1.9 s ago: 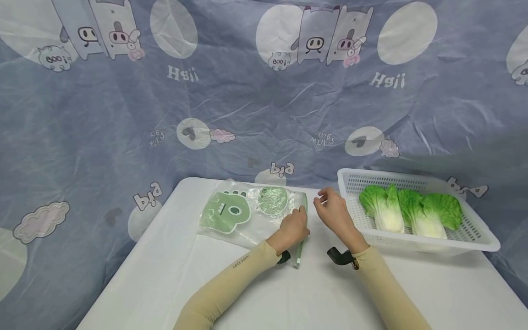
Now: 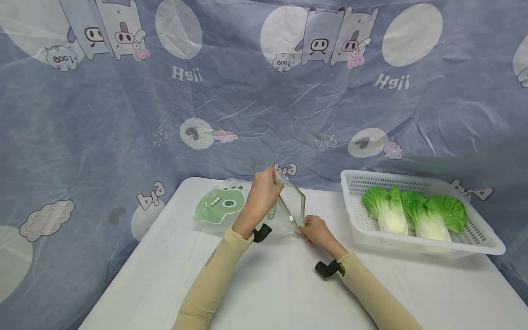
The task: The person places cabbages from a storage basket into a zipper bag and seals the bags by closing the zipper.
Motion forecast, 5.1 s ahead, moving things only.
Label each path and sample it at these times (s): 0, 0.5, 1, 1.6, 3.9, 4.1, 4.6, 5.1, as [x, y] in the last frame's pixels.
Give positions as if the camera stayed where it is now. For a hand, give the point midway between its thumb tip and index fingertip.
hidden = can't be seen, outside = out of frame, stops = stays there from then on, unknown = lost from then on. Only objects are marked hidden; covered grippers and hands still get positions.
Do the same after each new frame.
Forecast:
green and white cabbage: [389, 210] [389, 210] [389, 210] [389, 210] [386, 201] [388, 190] [387, 176] [352, 179]
left hand: [282, 184] [288, 188] [288, 193] [289, 195] [289, 195] [288, 194] [291, 189] [294, 189]
right hand: [307, 229] [305, 227] [322, 214] [383, 196] [396, 202] [399, 191] [402, 171] [363, 181]

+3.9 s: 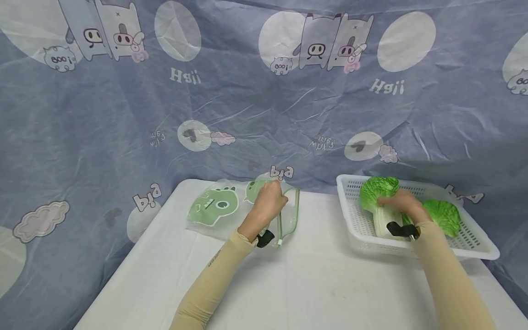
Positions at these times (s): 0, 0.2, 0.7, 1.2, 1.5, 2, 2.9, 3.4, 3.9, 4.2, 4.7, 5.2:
clear zipper bag with green print: [243, 209] [243, 209] [243, 209] [245, 208] [248, 207] [252, 205] [256, 205] [258, 205] [272, 221] [284, 213] [297, 210] [298, 204]
green and white cabbage: [382, 204] [383, 193] [382, 179] [348, 181] [318, 193] [304, 205] [300, 214] [300, 216] [301, 209] [308, 203] [312, 203] [313, 198]
left hand: [286, 197] [285, 196] [288, 191] [291, 191] [295, 191] [297, 188] [299, 191] [298, 189] [299, 183] [302, 183] [299, 222] [294, 206]
right hand: [391, 205] [394, 194] [397, 174] [359, 183] [330, 194] [309, 207] [306, 220] [324, 217] [323, 200] [336, 191] [344, 189] [347, 188]

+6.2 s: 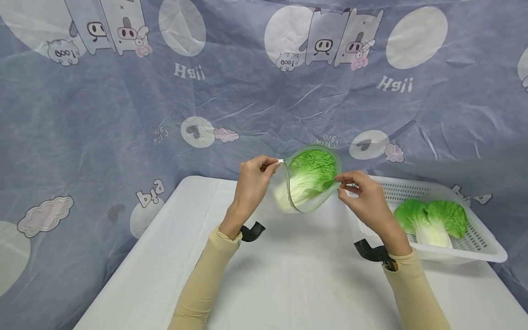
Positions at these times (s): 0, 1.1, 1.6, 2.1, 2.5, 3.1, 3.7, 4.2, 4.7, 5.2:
clear zipper bag with green print: [300, 191] [304, 196] [305, 201] [306, 203] [304, 202] [287, 195] [266, 178] [281, 194] [293, 222] [299, 228]
green and white cabbage: [306, 180] [308, 180] [313, 184] [300, 225] [299, 224] [290, 218] [260, 199] [258, 214] [276, 223] [286, 232]
left hand: [285, 164] [269, 152] [275, 153] [280, 156] [275, 154] [252, 147] [238, 140] [274, 190] [304, 191] [314, 200]
right hand: [345, 185] [361, 175] [364, 170] [361, 172] [360, 175] [338, 169] [316, 154] [327, 168] [334, 197] [344, 203]

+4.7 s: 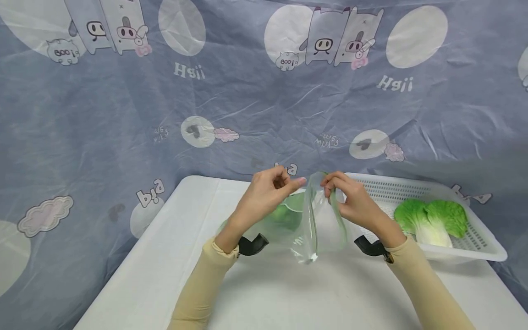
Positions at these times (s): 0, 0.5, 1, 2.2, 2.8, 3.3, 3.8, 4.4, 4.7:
clear zipper bag with green print: [293, 222] [299, 227] [301, 224] [301, 230] [301, 230] [301, 228] [300, 224] [294, 221] [288, 220]
green and white cabbage: [276, 223] [289, 232] stops
green and white cabbage: [431, 222] [431, 222] [431, 222] hidden hidden [417, 200] [413, 170] [365, 183] [334, 193]
left hand: [304, 190] [314, 200] [320, 193] [326, 204] [325, 202] [324, 200] [320, 195] [313, 187] [308, 179]
right hand: [334, 196] [344, 203] [366, 196] unknown

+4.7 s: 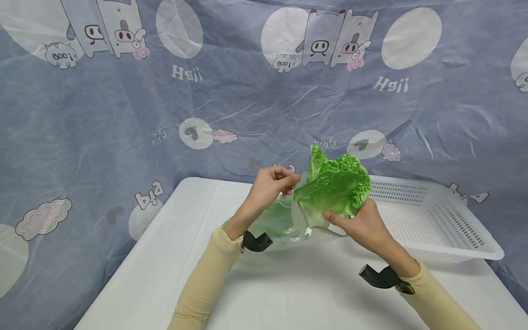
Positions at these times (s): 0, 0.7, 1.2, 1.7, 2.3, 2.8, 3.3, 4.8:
clear zipper bag with green print: [285, 220] [285, 220] [286, 218] [290, 221] [290, 225] [290, 225] [301, 225] [291, 195]
green and white cabbage: [272, 224] [272, 224] [272, 224] [272, 224] [272, 224] [272, 224] [272, 224] [263, 214]
green and white cabbage: [330, 192] [315, 207] [313, 210] [311, 217] [309, 226] [306, 223] [312, 213] [304, 191]
left hand: [305, 180] [302, 176] [299, 173] [302, 176] [306, 180] [305, 181] [307, 216] [276, 166]
right hand: [337, 201] [327, 220] [350, 201] [341, 199] [340, 205] [338, 202] [345, 187] [355, 186]

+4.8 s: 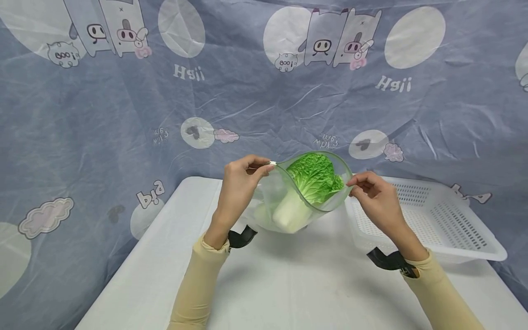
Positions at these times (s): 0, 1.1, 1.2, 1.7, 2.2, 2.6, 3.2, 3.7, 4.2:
clear zipper bag with green print: [293, 195] [281, 188] [279, 188] [278, 192] [285, 204] [298, 214] [300, 225] [299, 225] hidden
green and white cabbage: [266, 214] [276, 224] [274, 225] [268, 228] [259, 228] [276, 230] [279, 234] [279, 234] hidden
green and white cabbage: [306, 191] [289, 176] [285, 177] [283, 187] [295, 204] [311, 216] [314, 226] [314, 226] hidden
left hand: [278, 166] [247, 140] [244, 139] [253, 143] [276, 161] [302, 177] [319, 188] [313, 186] unknown
right hand: [357, 186] [350, 173] [347, 173] [340, 177] [348, 181] [355, 190] [328, 191] [326, 193] unknown

